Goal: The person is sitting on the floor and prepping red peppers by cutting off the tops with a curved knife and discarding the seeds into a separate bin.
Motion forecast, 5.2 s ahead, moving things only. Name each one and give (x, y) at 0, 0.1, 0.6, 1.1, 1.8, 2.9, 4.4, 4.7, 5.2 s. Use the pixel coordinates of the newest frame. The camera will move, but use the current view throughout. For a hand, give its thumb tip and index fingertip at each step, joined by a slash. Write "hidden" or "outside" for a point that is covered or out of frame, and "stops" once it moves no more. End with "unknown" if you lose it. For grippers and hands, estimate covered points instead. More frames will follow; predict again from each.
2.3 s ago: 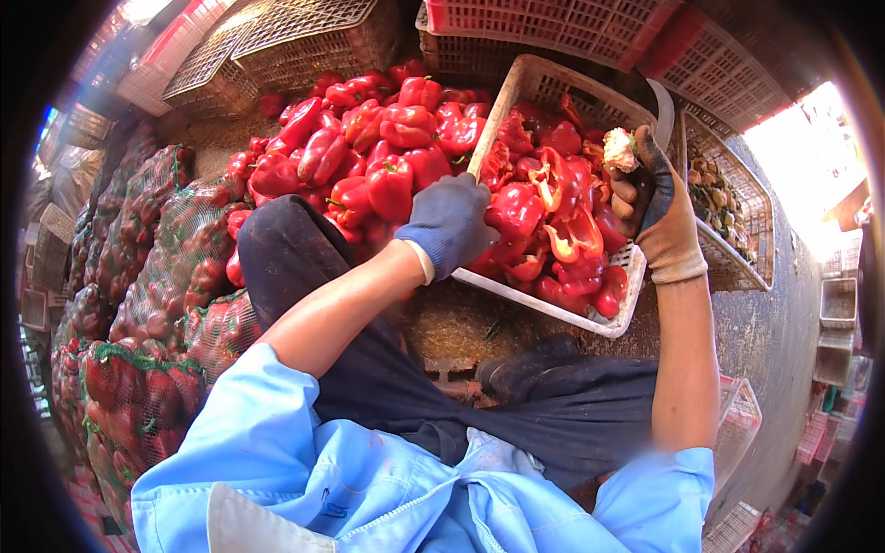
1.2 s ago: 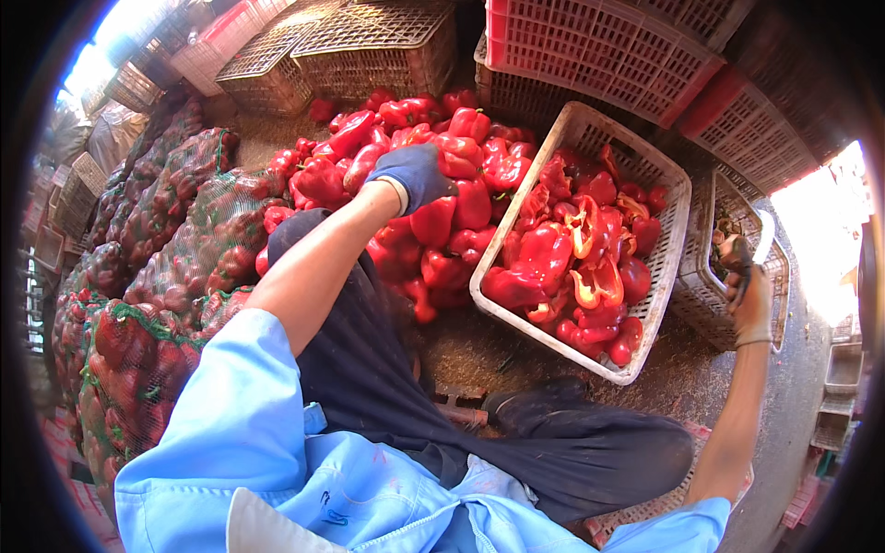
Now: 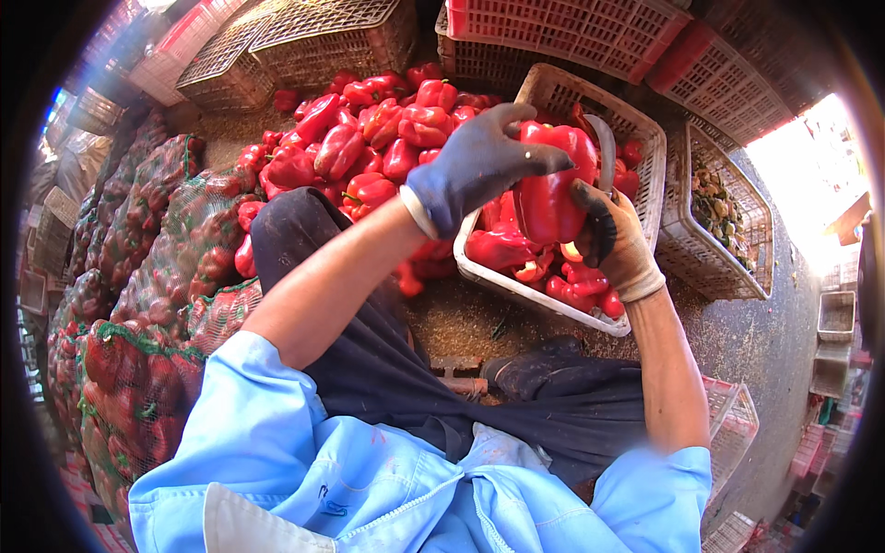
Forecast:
curved knife: (604, 145) (615, 151) (609, 166) (594, 161) (544, 226) (630, 165) (591, 158) (579, 166) (580, 169)
red bell pepper: (555, 182) (552, 189) (548, 215) (537, 200) (510, 151) (566, 224) (541, 192) (561, 220) (553, 223)
left hand: (561, 166)/(535, 121) (556, 179)/(533, 142) (539, 202)/(535, 172) (527, 188)/(512, 159) (494, 139)/(474, 114) (550, 234)/(561, 162) (539, 213)/(528, 145) (544, 245)/(564, 175) (542, 252)/(550, 191)
right hand: (579, 176)/(573, 189) (583, 179)/(579, 185) (579, 193)/(573, 192) (566, 196)/(568, 184) (543, 248)/(542, 226) (607, 188)/(589, 189) (590, 185)/(577, 207) (569, 194)/(566, 214) (555, 209)/(555, 223)

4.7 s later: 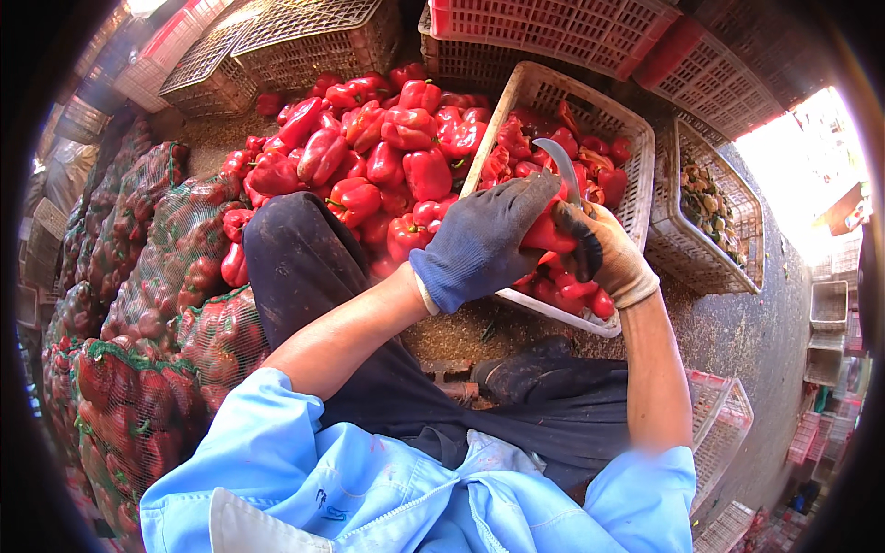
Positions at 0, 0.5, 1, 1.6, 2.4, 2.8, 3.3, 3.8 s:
curved knife: (566, 169) (567, 172) (651, 149) (679, 178) (628, 214) (620, 212) (692, 177) (582, 194)
pale pepper core: hidden hidden (608, 189) (638, 209) (601, 253) (597, 255) (666, 217) hidden
left hand: (532, 249)/(550, 178) (529, 256)/(536, 194) (528, 235)/(524, 195) (573, 298)/(583, 243) (610, 269)/(592, 262) (577, 268)/(570, 263) (535, 212)/(524, 188) (549, 224)/(538, 210)
right hand: (555, 197)/(553, 217) (541, 215)/(542, 229) (624, 172)/(605, 184) (679, 201)/(656, 209) (605, 236)/(608, 246) (614, 240)/(605, 249) (673, 195)/(669, 212) (578, 226)/(591, 201)

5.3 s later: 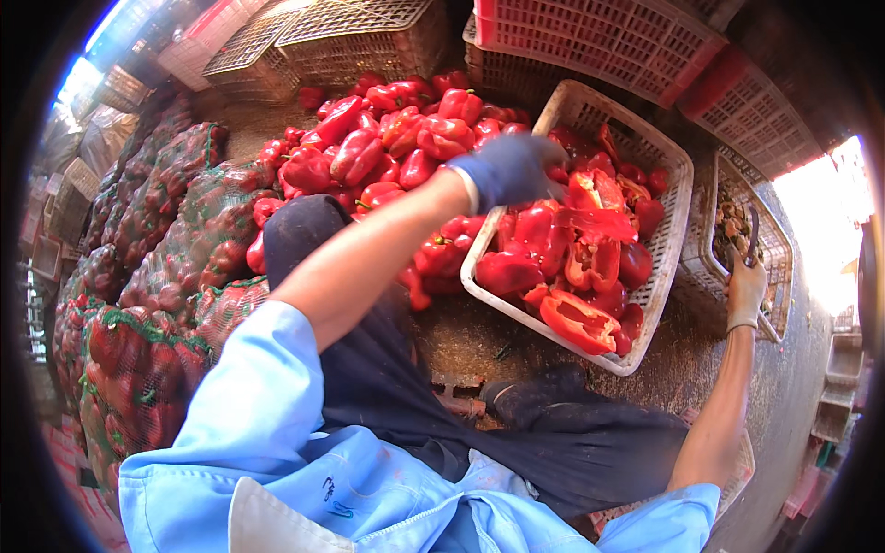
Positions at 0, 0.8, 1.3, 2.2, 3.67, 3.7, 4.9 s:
curved knife: (754, 232) (744, 226) (649, 190) (652, 178) (593, 221) (591, 226) (694, 192)
red bell pepper: (445, 137) (460, 140) (569, 160) (586, 217) (575, 144) (569, 132) (632, 259)
left hand: (556, 193)/(566, 165) (450, 153)/(474, 119) (543, 177)/(580, 118) (594, 239)/(581, 185) (568, 131)/(551, 114) (565, 125)/(548, 108) (608, 287)/(634, 236)
right hand: (741, 244)/(740, 253) (728, 244)/(722, 252) (668, 185)/(619, 193) (613, 208)/(610, 189) (593, 258)/(598, 229) (597, 259)/(603, 233) (671, 207)/(654, 212)

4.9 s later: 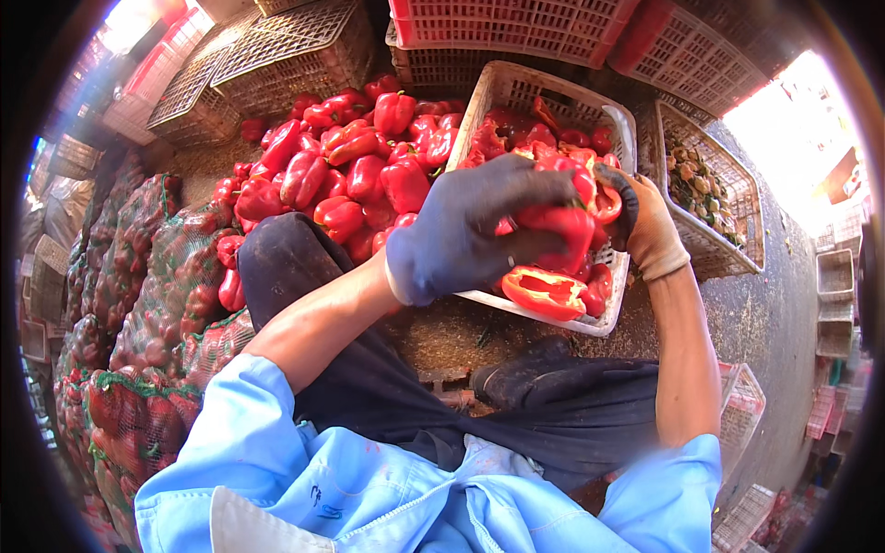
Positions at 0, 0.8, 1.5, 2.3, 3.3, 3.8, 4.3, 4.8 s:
curved knife: (626, 138) (605, 130) (585, 144) (637, 140) (665, 163) (623, 149) (643, 148) (611, 155)
red bell pepper: (564, 214) (543, 176) (552, 192) (581, 196) (631, 214) hidden hidden hidden
left hand: (550, 248)/(565, 192) (544, 207)/(543, 146) (544, 236)/(543, 170) (559, 227)/(560, 194) (620, 196)/(609, 174) (591, 167)/(590, 174) (600, 184)/(588, 196) (572, 199)/(566, 195)
right hand: (606, 157)/(590, 167) (602, 150)/(578, 166) (548, 200)/(547, 188) (596, 186)/(582, 182) (639, 201)/(635, 192) (596, 198)/(584, 179) (606, 172)/(598, 175) (581, 189)/(582, 202)

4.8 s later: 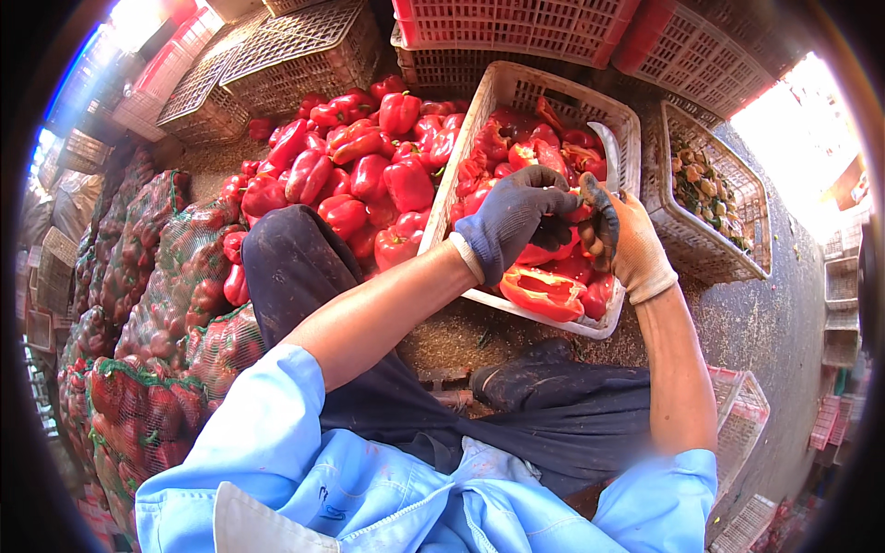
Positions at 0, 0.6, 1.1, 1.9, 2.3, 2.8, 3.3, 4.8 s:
curved knife: (610, 153) (593, 149) (732, 192) (715, 148) (702, 140) (593, 129) (533, 146) (609, 120)
red bell pepper: (408, 182) (408, 182) (400, 191) (388, 204) (380, 207) (409, 143) (478, 145) (508, 174)
pale pepper core: (581, 206) (570, 195) (712, 205) hidden hidden hidden hidden hidden
left hand: (571, 198)/(566, 194) (554, 209)/(551, 192) (467, 149)/(465, 123) (406, 214)/(391, 194) (395, 214)/(381, 197) (413, 137)/(412, 136) (494, 157)/(459, 134) (500, 172)/(524, 159)
right hand: (578, 187)/(581, 201) (589, 160)/(573, 202) (727, 188)/(711, 187) (700, 167)/(679, 166) (686, 160)/(668, 158) (573, 166)/(571, 160) (520, 193)/(521, 161) (582, 160)/(567, 155)

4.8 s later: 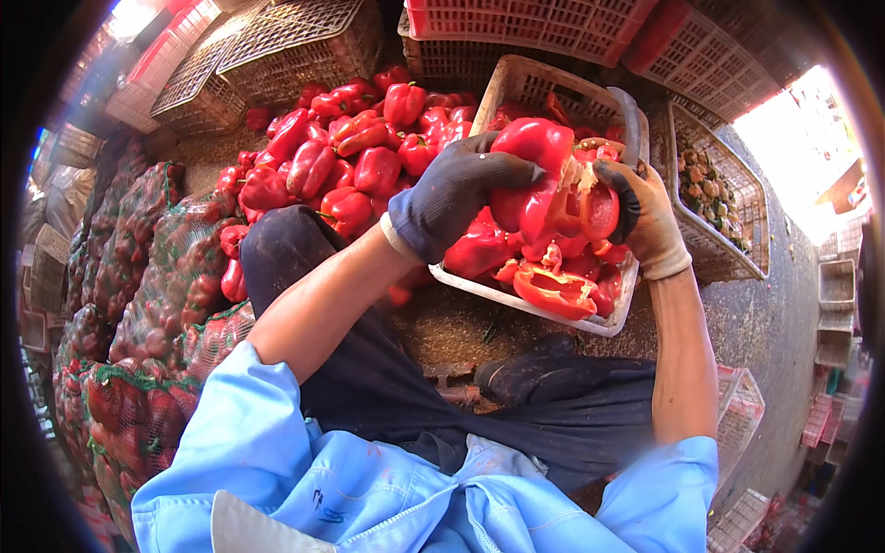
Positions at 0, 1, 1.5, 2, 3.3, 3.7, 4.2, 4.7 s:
curved knife: (631, 124) (691, 160) (617, 266) (593, 270) (594, 240) (596, 240) hidden hidden
red bell pepper: (542, 177) (534, 216) (521, 187) (509, 176) (521, 172) (518, 182) (524, 188) (538, 201)
red pepper half: (595, 207) (644, 220) (605, 278) (558, 280) (581, 260) stops
left hand: (529, 173)/(550, 160) (540, 228)/(558, 223) (525, 196)/(544, 203) (510, 166)/(536, 171) (515, 201)/(516, 179) (517, 212)/(511, 188) (513, 215)/(508, 191) (518, 226)/(508, 204)
right hand: (604, 163)/(587, 156) (671, 197)/(664, 192) (605, 277)/(622, 255) (596, 315)/(586, 259) (599, 274)/(602, 241) (611, 271)/(610, 256) (604, 274)/(603, 262) (603, 273)/(603, 264)

